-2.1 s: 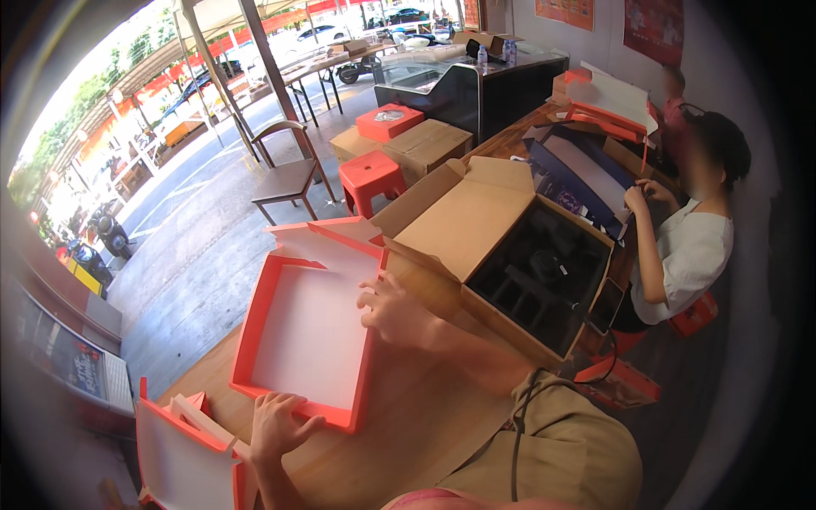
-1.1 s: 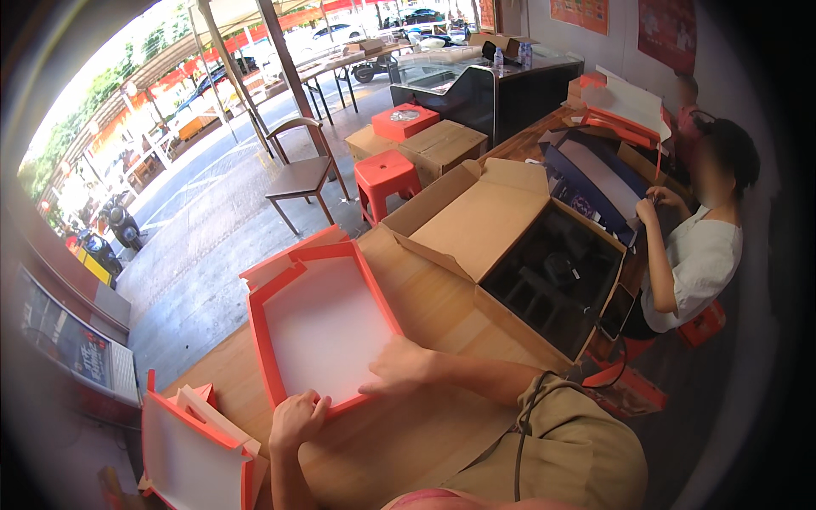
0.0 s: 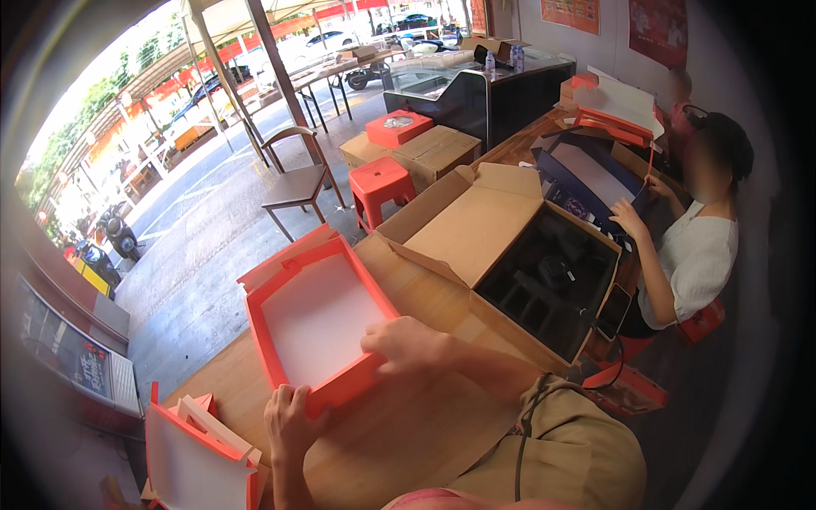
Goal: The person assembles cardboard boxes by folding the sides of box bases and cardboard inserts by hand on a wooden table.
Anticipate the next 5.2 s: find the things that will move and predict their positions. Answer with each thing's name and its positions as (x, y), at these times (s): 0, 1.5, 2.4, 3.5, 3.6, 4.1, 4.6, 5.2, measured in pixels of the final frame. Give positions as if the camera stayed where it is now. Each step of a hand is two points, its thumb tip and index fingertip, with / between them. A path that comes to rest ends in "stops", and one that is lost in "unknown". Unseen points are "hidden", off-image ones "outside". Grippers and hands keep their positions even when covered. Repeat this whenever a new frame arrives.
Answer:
red and white cardboard box: (321, 319) (336, 319) (333, 320) (338, 321) (338, 323) stops
left hand: (326, 405)/(307, 394) (396, 425)/(398, 409) (401, 428)/(397, 395) (335, 387)/(334, 388) stops
right hand: (377, 369)/(373, 353) (351, 405)/(350, 400) (364, 366)/(357, 358) (373, 359)/(362, 360) (374, 358)/(363, 358) (377, 352)/(365, 351) (376, 351)/(363, 352) (385, 357)/(380, 361)

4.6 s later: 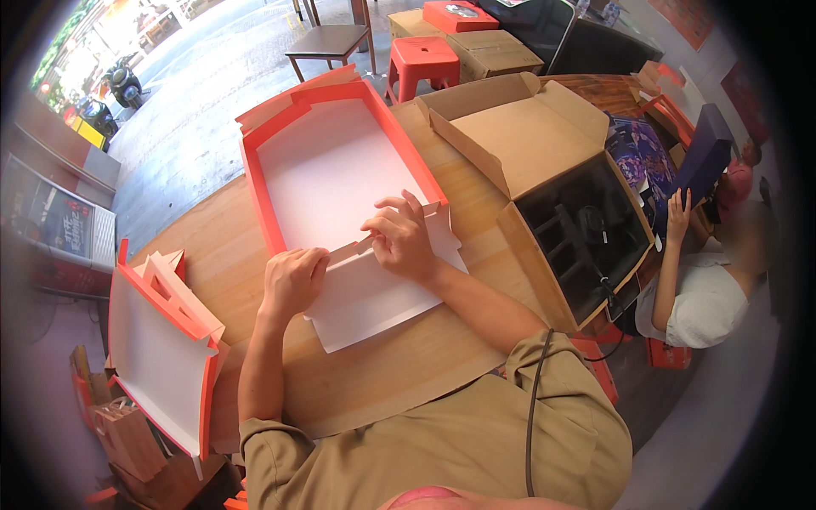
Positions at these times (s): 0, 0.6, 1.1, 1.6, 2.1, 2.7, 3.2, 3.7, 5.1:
red and white cardboard box: (344, 194) (344, 194) (343, 192) (332, 195) (339, 197) (333, 195) (336, 191) (332, 193) (303, 176)
left hand: (324, 258)/(323, 259) (323, 259)/(321, 260) (317, 270)/(307, 253) (273, 239)/(287, 237) (293, 268)/(287, 237) (274, 262)/(243, 226) (265, 256)/(239, 222) (256, 258)/(233, 219) (284, 266)/(266, 266)
right hand: (381, 232)/(366, 229) (391, 242)/(384, 246) (377, 241)/(383, 245) (366, 249)/(372, 247) (360, 247)/(365, 243) (352, 247)/(355, 241) (344, 258)/(339, 239) (362, 328)/(358, 297) (376, 215)/(380, 220)

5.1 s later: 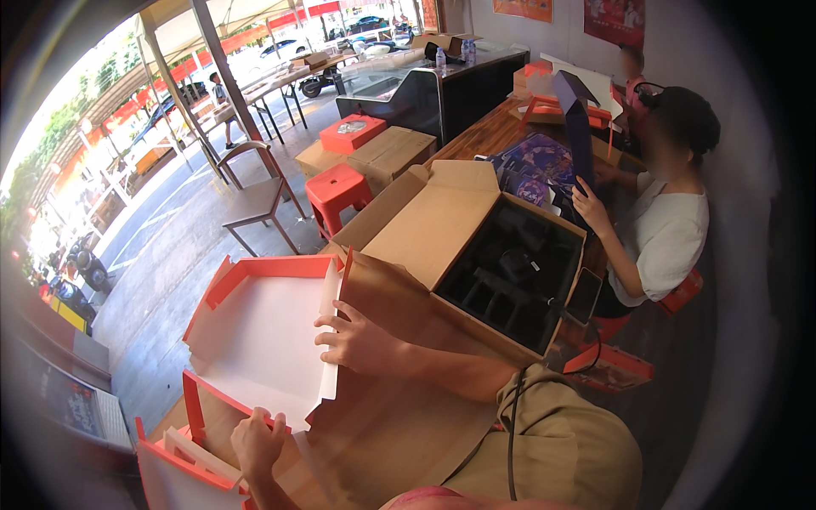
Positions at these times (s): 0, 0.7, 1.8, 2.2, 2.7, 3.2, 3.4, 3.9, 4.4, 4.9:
red and white cardboard box: (265, 342) (284, 323) (289, 331) (292, 332) (299, 351) (316, 381) (319, 393) (315, 397) (324, 381) (321, 390)
left hand: (280, 416)/(266, 420) (308, 406)/(297, 393) (331, 408)/(321, 388) (257, 436)/(231, 404) (257, 448)/(259, 450) (309, 492)/(304, 484) (315, 507)/(308, 498) (327, 509)/(314, 496) (342, 471)/(317, 456) (342, 473)/(309, 458)
right hand: (331, 353)/(337, 356) (371, 287)/(364, 293) (379, 392)/(376, 387) (392, 378)/(382, 376) (409, 373)/(393, 376) (442, 392)/(423, 396) (444, 398)/(428, 403) (440, 410)/(424, 415) (426, 424)/(427, 417) (427, 428)/(406, 412)

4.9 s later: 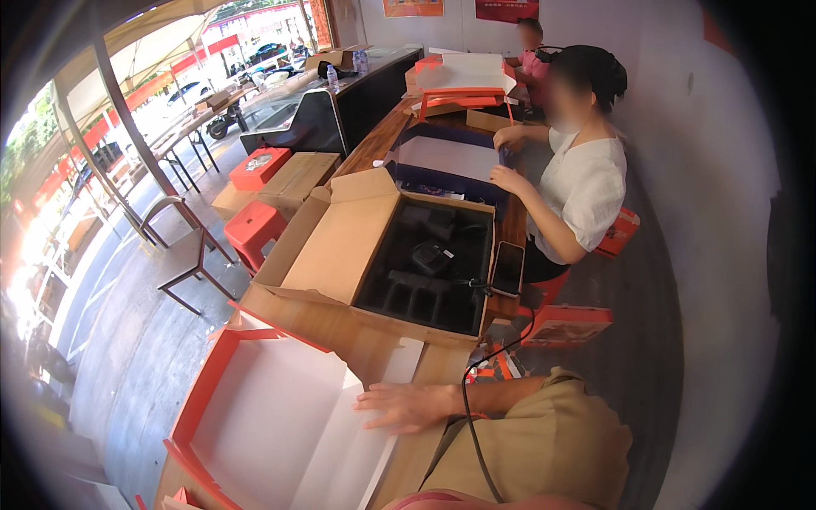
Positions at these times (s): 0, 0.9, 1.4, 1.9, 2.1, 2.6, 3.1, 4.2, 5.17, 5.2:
left hand: (332, 499)/(296, 494) outside (365, 509)/(306, 500) (365, 501)/(312, 495) (359, 503)/(309, 499) (322, 506)/(285, 506) (321, 508)/(280, 508) (297, 506)/(265, 506) (246, 502)/(220, 491) (242, 503)/(217, 492)
right hand: (391, 434)/(364, 426) (397, 428)/(363, 399) (357, 445)/(326, 415) (262, 450)/(239, 418) (270, 449)/(251, 422) (270, 450)/(253, 424) (273, 457)/(251, 428) (276, 460)/(252, 429) (276, 447)/(254, 423) (275, 446)/(255, 423)

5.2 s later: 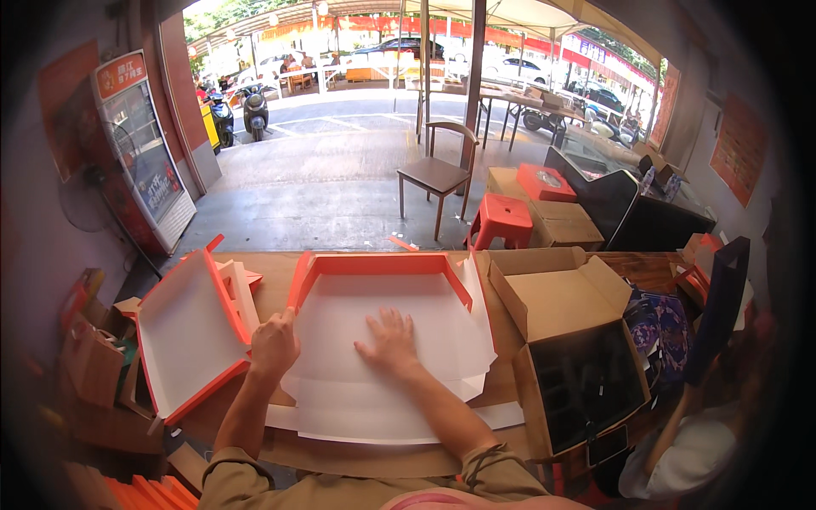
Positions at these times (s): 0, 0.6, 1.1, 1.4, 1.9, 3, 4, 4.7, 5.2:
red and white cardboard box: (385, 344) (379, 334) (333, 302) (327, 311) (388, 305) (371, 311) (421, 318) (410, 297) (396, 290)
left hand: (290, 334)/(287, 309) (260, 300)/(261, 300) (186, 305)/(194, 294) (203, 336)/(196, 314) (348, 427)/(351, 402) (301, 364)/(306, 351) (357, 391)/(361, 368) (349, 370)/(351, 355) (367, 356)/(374, 353)
right hand: (361, 344)/(372, 318) (360, 338)/(365, 317) (372, 428)/(357, 402) (395, 369)/(385, 366) (494, 274)/(489, 265) (453, 335)/(456, 333) (425, 375)/(434, 346) (473, 362)/(469, 360) (502, 333)/(490, 320)

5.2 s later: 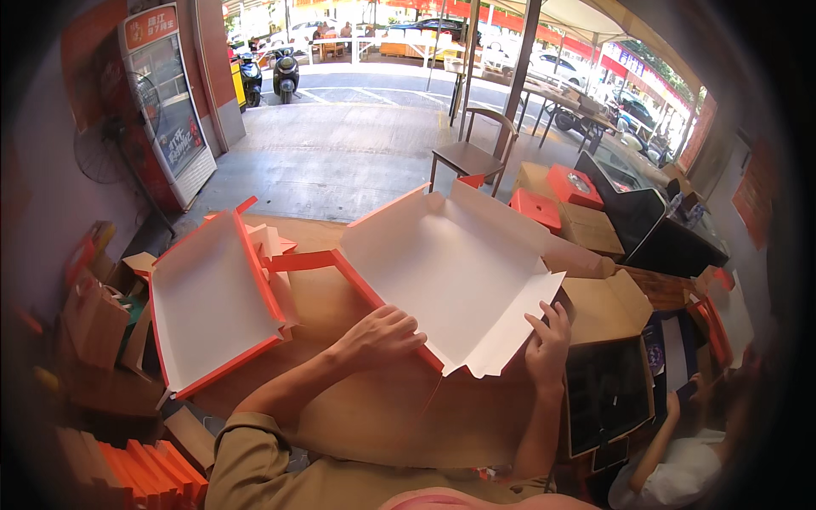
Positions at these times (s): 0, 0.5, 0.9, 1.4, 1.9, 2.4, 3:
red and white cardboard box: (444, 278) (430, 284) (427, 296) (430, 294) (430, 293) (436, 287) (435, 284)
left hand: (406, 342)/(415, 340) (405, 364)/(413, 361) (397, 372)/(406, 368) (338, 308)/(322, 276) (324, 286)/(320, 266) (303, 270)/(283, 234) (317, 292)/(307, 264)
right hand: (539, 332)/(529, 319) (433, 420)/(448, 381) (431, 442)/(439, 394) (441, 437)/(429, 398) (436, 439)/(431, 402) (474, 360)/(498, 331) (492, 362)/(510, 330)

